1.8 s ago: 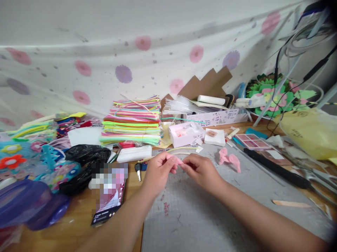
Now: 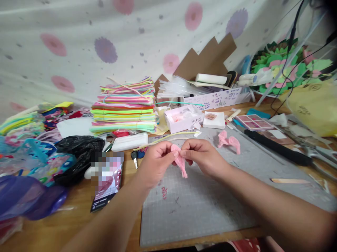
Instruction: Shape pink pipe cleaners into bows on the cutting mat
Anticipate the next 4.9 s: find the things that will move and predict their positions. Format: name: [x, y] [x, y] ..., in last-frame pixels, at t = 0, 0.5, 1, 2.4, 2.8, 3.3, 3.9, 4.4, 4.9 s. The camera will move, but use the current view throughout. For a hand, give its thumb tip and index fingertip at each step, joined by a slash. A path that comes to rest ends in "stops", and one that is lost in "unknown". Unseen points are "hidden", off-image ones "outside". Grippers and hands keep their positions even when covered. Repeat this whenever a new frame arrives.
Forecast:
pink pipe cleaner bow piece: [179, 157] [178, 156] [178, 156] [179, 149] [177, 148] [173, 148] [175, 153] [168, 147] [184, 147]
left hand: [180, 151]/[178, 156] [179, 152]/[178, 157] [179, 152]/[177, 156] [178, 150]/[173, 156] [176, 150]/[172, 158] [171, 145]/[171, 149] [174, 149]/[176, 156] [174, 145]/[173, 153] [183, 151]/[181, 165]
right hand: [180, 153]/[184, 158] [178, 156]/[181, 160] [178, 154]/[181, 159] [176, 152]/[180, 158] [178, 150]/[181, 156] [173, 158]/[178, 165] [173, 156]/[176, 168] [168, 161]/[175, 171] [180, 146]/[183, 155]

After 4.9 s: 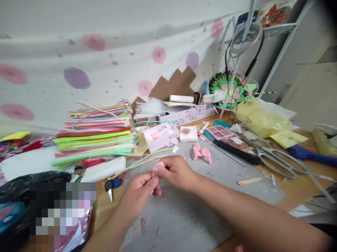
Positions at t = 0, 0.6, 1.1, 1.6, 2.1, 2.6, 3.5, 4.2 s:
pink pipe cleaner bow piece: [158, 169] [156, 179] [156, 187] [160, 181] [158, 190] [155, 178] [156, 187] [158, 188]
left hand: [158, 174]/[158, 190] [160, 180]/[166, 193] [157, 192]/[165, 207] [159, 186]/[165, 201] [159, 191]/[166, 210] [155, 181]/[161, 192] [155, 189]/[164, 204] [161, 197]/[170, 201]
right hand: [153, 170]/[159, 178] [156, 166]/[161, 184] [154, 179]/[166, 197] [159, 167]/[162, 194] [153, 177]/[163, 197] [157, 166]/[162, 187] [153, 175]/[161, 200] [154, 175]/[165, 199]

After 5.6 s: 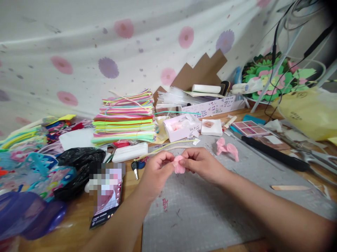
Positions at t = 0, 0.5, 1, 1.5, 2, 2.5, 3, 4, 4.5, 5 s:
pink pipe cleaner bow piece: [179, 165] [175, 164] [171, 163] [172, 164] [170, 166] [171, 166] [172, 164] [174, 172] [171, 167] [176, 161]
left hand: [178, 162]/[177, 165] [175, 160]/[172, 167] [173, 155]/[170, 162] [173, 155]/[171, 165] [174, 156]/[171, 167] [173, 155]/[171, 164] [176, 158]/[173, 168] [177, 160]/[174, 175] [171, 156]/[173, 169] [176, 159]/[175, 166]
right hand: [179, 162]/[183, 168] [178, 164]/[179, 167] [172, 173]/[172, 175] [174, 173]/[175, 179] [173, 174]/[175, 181] [173, 174]/[171, 178] [174, 173]/[172, 177] [175, 180]/[170, 184] [176, 170]/[174, 177] [178, 161]/[182, 170]

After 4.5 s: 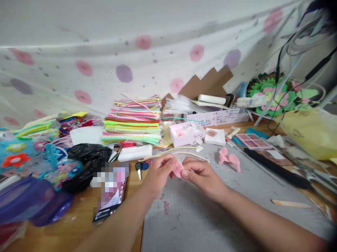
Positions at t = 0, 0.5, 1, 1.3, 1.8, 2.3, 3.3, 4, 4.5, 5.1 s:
pink pipe cleaner bow piece: [177, 168] [181, 163] [182, 165] [181, 165] [180, 167] [180, 166] [176, 163] [179, 177] [185, 188] [183, 189]
left hand: [178, 158]/[178, 170] [182, 161]/[180, 168] [184, 163]/[180, 170] [183, 162]/[181, 165] [184, 164]/[182, 167] [183, 164]/[181, 168] [178, 158]/[176, 163] [182, 168]/[182, 180] [188, 175]/[187, 195] [187, 172]/[184, 194]
right hand: [182, 171]/[179, 178] [184, 164]/[186, 173] [183, 164]/[187, 170] [182, 164]/[184, 171] [180, 168]/[182, 173] [181, 166]/[182, 171] [178, 171]/[174, 170] [180, 186]/[178, 186] [188, 199]/[185, 196] [186, 198]/[183, 197]

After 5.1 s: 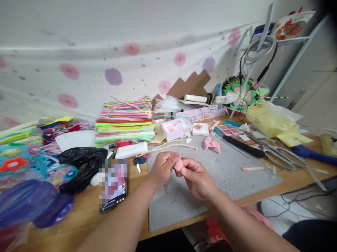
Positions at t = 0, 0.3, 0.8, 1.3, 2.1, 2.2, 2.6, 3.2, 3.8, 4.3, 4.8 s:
pink pipe cleaner bow piece: [178, 165] [181, 164] [179, 159] [177, 160] [174, 150] [175, 151] [177, 148] [180, 155] [182, 158] [181, 152] [180, 152]
left hand: [180, 153]/[180, 170] [182, 153]/[181, 171] [177, 151]/[177, 163] [177, 149]/[179, 162] [176, 147]/[174, 150] [175, 147]/[174, 151] [179, 150]/[182, 154] [181, 157]/[186, 165] [182, 159]/[187, 167] [180, 156]/[184, 163] [180, 155]/[185, 162]
right hand: [181, 170]/[179, 171] [183, 169]/[180, 168] [182, 165]/[179, 167] [181, 165]/[178, 165] [175, 157]/[174, 150] [175, 153]/[175, 151] [177, 143]/[181, 152] [179, 147]/[184, 158] [179, 148]/[184, 159] [185, 141]/[186, 157] [180, 144]/[184, 159]

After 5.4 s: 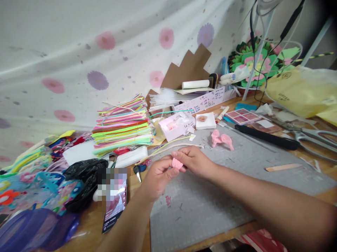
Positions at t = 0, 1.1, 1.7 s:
right hand: [171, 153]/[182, 170] [180, 141]/[183, 164] [175, 150]/[183, 166]

